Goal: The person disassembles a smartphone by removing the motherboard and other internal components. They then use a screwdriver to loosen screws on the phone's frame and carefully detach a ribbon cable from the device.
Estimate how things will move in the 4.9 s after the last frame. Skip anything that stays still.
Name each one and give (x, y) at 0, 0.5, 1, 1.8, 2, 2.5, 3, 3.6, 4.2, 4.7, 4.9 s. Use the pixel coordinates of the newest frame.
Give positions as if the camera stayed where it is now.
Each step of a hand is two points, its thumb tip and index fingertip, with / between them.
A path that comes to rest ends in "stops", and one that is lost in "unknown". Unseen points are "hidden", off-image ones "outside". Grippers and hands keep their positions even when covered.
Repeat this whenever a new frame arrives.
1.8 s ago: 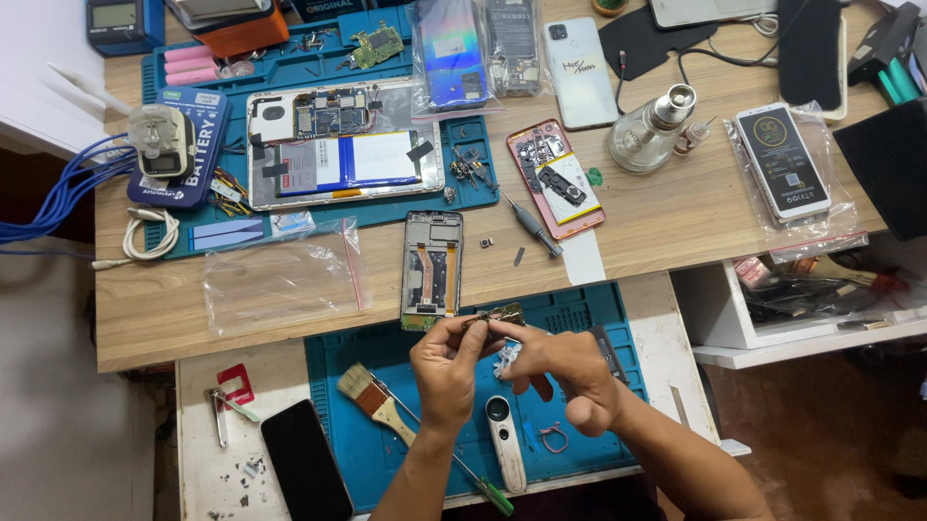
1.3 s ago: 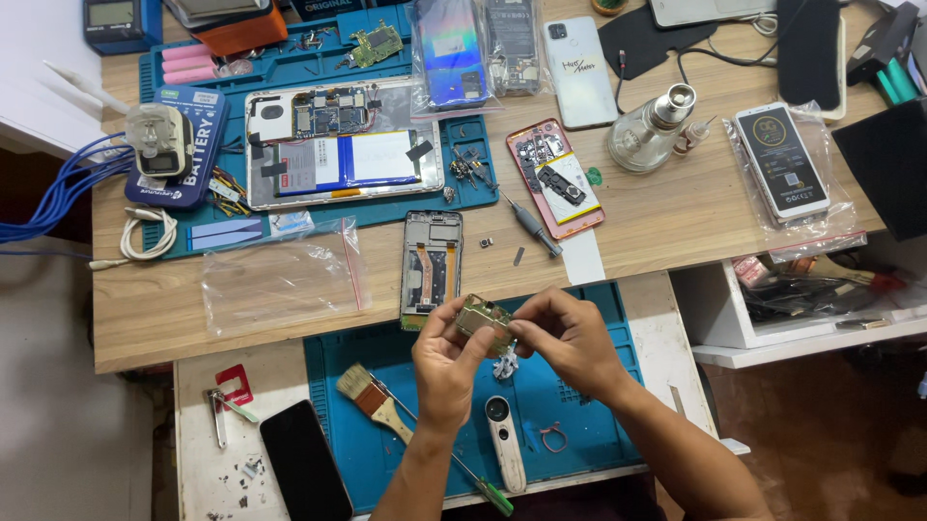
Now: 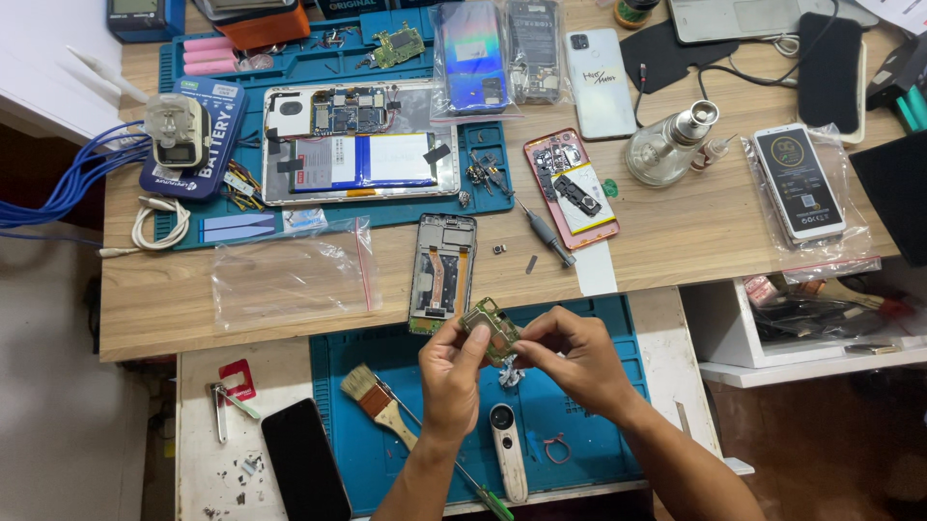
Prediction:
green phone motherboard: (491, 330) (517, 340) (516, 342) (525, 347) (527, 339) (528, 322) (528, 324) (524, 337) (516, 329) stops
left hand: (485, 329)/(495, 325) (497, 339)/(505, 321) (496, 342)/(502, 320) (505, 343)/(510, 333) (505, 341)/(508, 327) (511, 341)/(509, 320) (511, 347)/(509, 325) (503, 353)/(498, 339) (481, 344)/(497, 325) (502, 342)/(503, 323) (506, 342)/(503, 323)
right hand: (514, 350)/(525, 346) (538, 319)/(540, 317) (536, 323)/(538, 317) (539, 318)/(541, 312) (566, 336)/(568, 328) (603, 408)/(538, 403) (554, 349)/(566, 316) (548, 357)/(547, 348) (525, 356)/(528, 354) (588, 411)/(560, 410) (609, 417)/(567, 416)

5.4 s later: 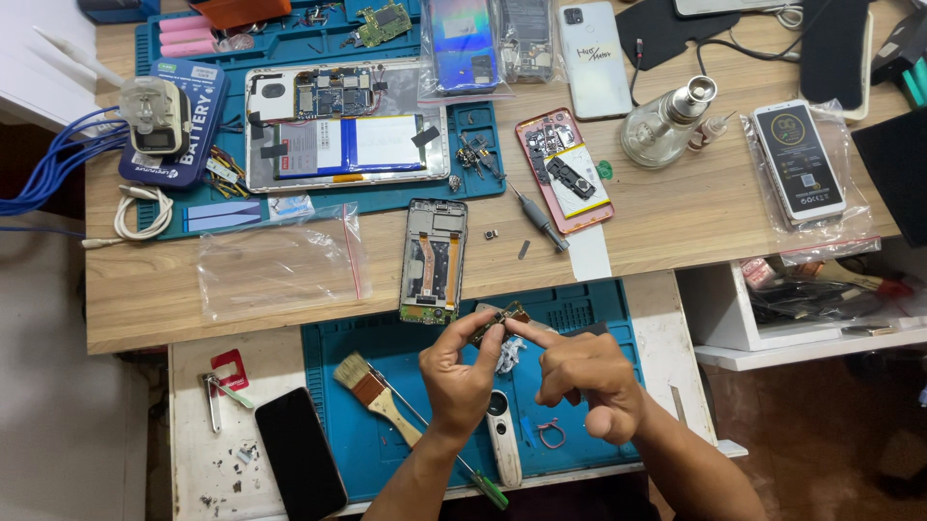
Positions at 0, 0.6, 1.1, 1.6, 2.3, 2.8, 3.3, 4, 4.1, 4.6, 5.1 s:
green phone motherboard: (505, 320) (505, 320) (500, 324) (494, 319) (508, 320) (494, 320) (500, 321) (507, 331) (509, 332) (510, 331) (512, 344)
left hand: (498, 330)/(494, 311) (498, 333)/(496, 317) (498, 334)/(495, 318) (486, 325)/(484, 313) (485, 343)/(496, 307) (504, 338)/(493, 330) (508, 334)/(495, 329) (501, 339)/(494, 335) (503, 341)/(497, 336) (506, 338)/(502, 336) (501, 339)/(492, 330)
right hand: (596, 421)/(549, 410) (629, 374)/(553, 387) (625, 367)/(546, 376) (509, 327)/(503, 329) (524, 329)/(509, 305) (509, 345)/(504, 319) (515, 329)/(510, 318) (520, 317)/(512, 323) (521, 316)/(513, 324) (523, 320)/(508, 311) (525, 323)/(510, 322)

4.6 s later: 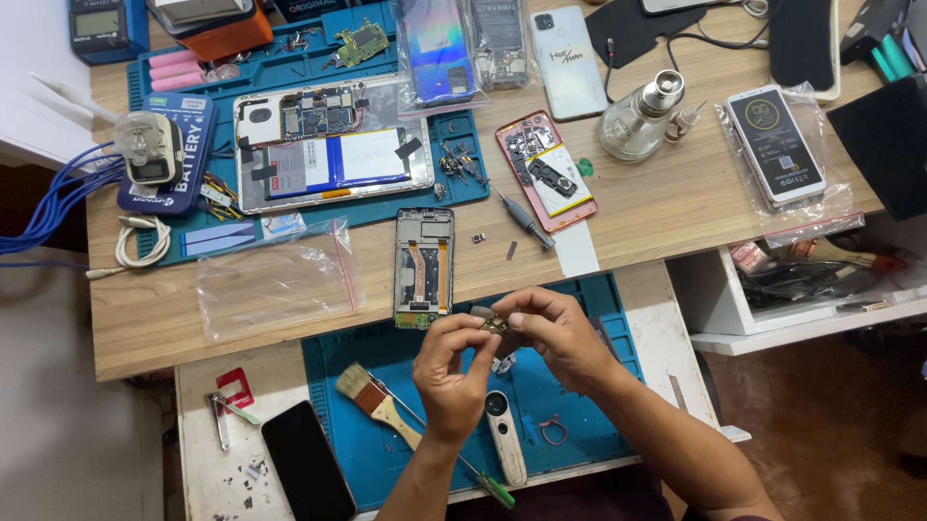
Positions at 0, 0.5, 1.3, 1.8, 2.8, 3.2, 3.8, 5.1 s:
green phone motherboard: (498, 330) (501, 342) (502, 337) (504, 337) (485, 322) (480, 321) (487, 327) (495, 343)
right hand: (511, 319)/(496, 311) (513, 321)/(499, 321) (509, 325)/(510, 325) (510, 323)/(510, 317) (492, 335)/(494, 319) (497, 331)/(495, 321) (504, 338)/(503, 333) (504, 333)/(510, 333)

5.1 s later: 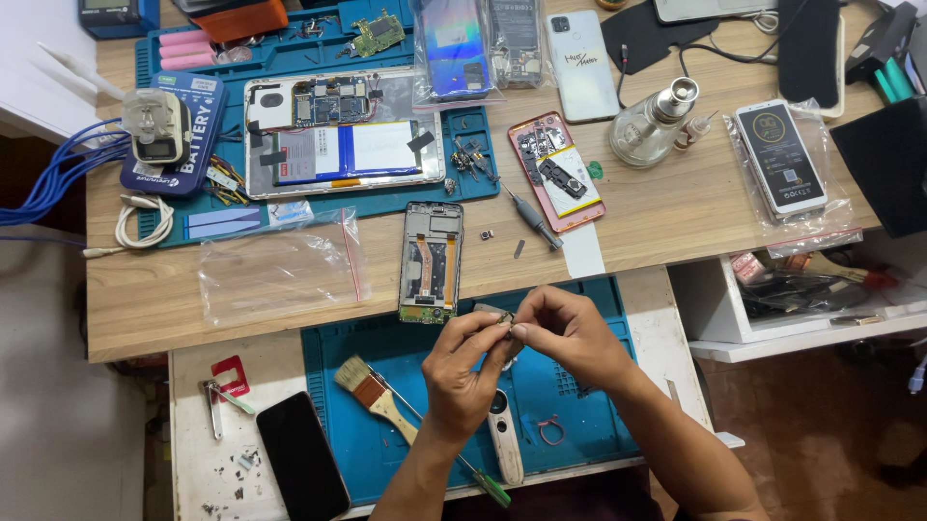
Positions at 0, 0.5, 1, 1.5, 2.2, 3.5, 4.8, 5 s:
green phone motherboard: (504, 339) (500, 332) (493, 330) (482, 323) (481, 305) (504, 312) (519, 329) (519, 326)
tiny black camera module: (508, 324) (503, 319) hidden hidden (500, 227) stops
left hand: (511, 340)/(509, 324) (506, 338)/(502, 323) (480, 333)/(480, 321) (460, 328)/(460, 312) (448, 335)/(457, 299) (473, 331)/(473, 301) (492, 329)/(495, 327) (486, 332)/(487, 321)
right hand: (513, 329)/(519, 329) (506, 334)/(512, 336) (510, 248)/(522, 240) (500, 228)/(514, 231) (493, 336)/(498, 275) (519, 336)/(525, 298) (539, 319)/(530, 329) (546, 325)/(542, 318)

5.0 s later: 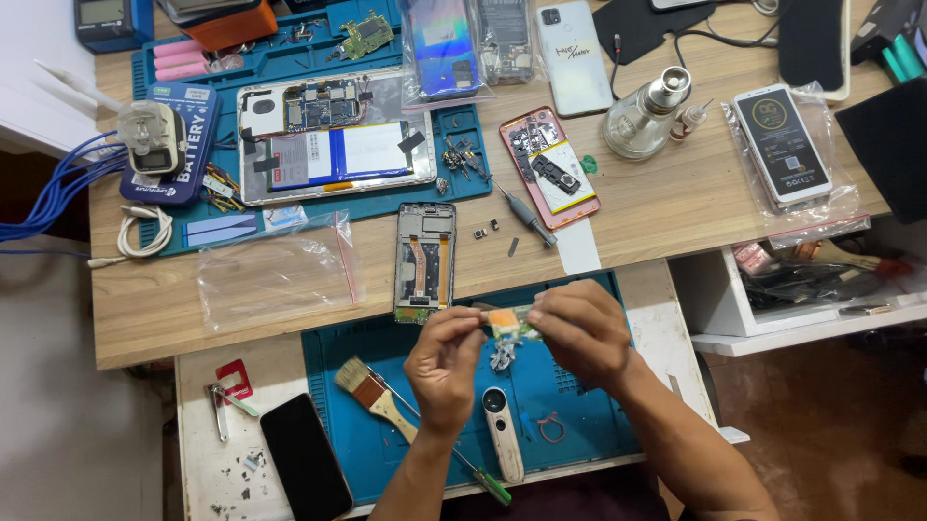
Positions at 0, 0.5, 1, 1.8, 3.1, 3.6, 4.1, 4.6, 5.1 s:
green phone motherboard: (510, 326) (646, 212) stops
phone frame with orange ribbon cables: (424, 262) (424, 262) (424, 262) (461, 250) (416, 308) stops
gray precision screwdriver: (526, 216) (526, 216) (526, 216) (526, 216) (516, 208) (515, 212) (531, 308) (504, 326) (501, 325)
left hand: (478, 333)/(478, 322) (440, 313)/(377, 286) (447, 318)/(379, 279) (477, 317)/(411, 258) (357, 305)/(414, 259) (352, 307)/(411, 263) (354, 306)/(409, 266) (369, 303)/(410, 263) (379, 301)/(411, 262)
right hand: (536, 325)/(531, 318) (662, 212)/(684, 200) (630, 229)/(635, 223) (488, 277)/(483, 260) (521, 220)/(524, 202) (522, 217)/(519, 197) (534, 319)/(536, 292) (517, 330)/(515, 319) (512, 329)/(508, 320)

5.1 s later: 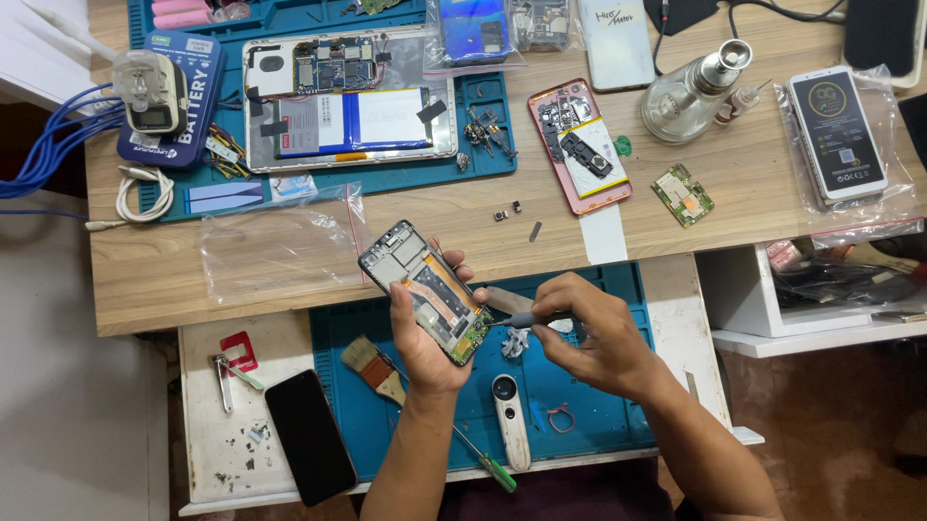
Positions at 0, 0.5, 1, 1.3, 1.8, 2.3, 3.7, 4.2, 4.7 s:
phone frame with orange ribbon cables: (426, 292) (432, 293) (430, 294) (433, 294) (433, 295) (426, 295) (398, 304) (407, 303) (468, 305)
gray precision screwdriver: (526, 318) (527, 322) (527, 341) (518, 341) (517, 336) (566, 263) (433, 210) stops
left hand: (396, 285)/(430, 243) (417, 286)/(439, 246) (388, 283)/(439, 241) (391, 280)/(442, 242) (392, 282)/(441, 243) (380, 285)/(432, 243) (348, 299)/(391, 253) (358, 296)/(404, 249) (470, 295)/(480, 267)
right hand: (536, 322)/(534, 313) (518, 330)/(509, 301) (533, 352)/(531, 338) (524, 345)/(518, 339) (524, 342)/(523, 333) (576, 268)/(575, 253) (549, 218)/(542, 216) (534, 279)/(524, 268) (551, 286)/(541, 288)

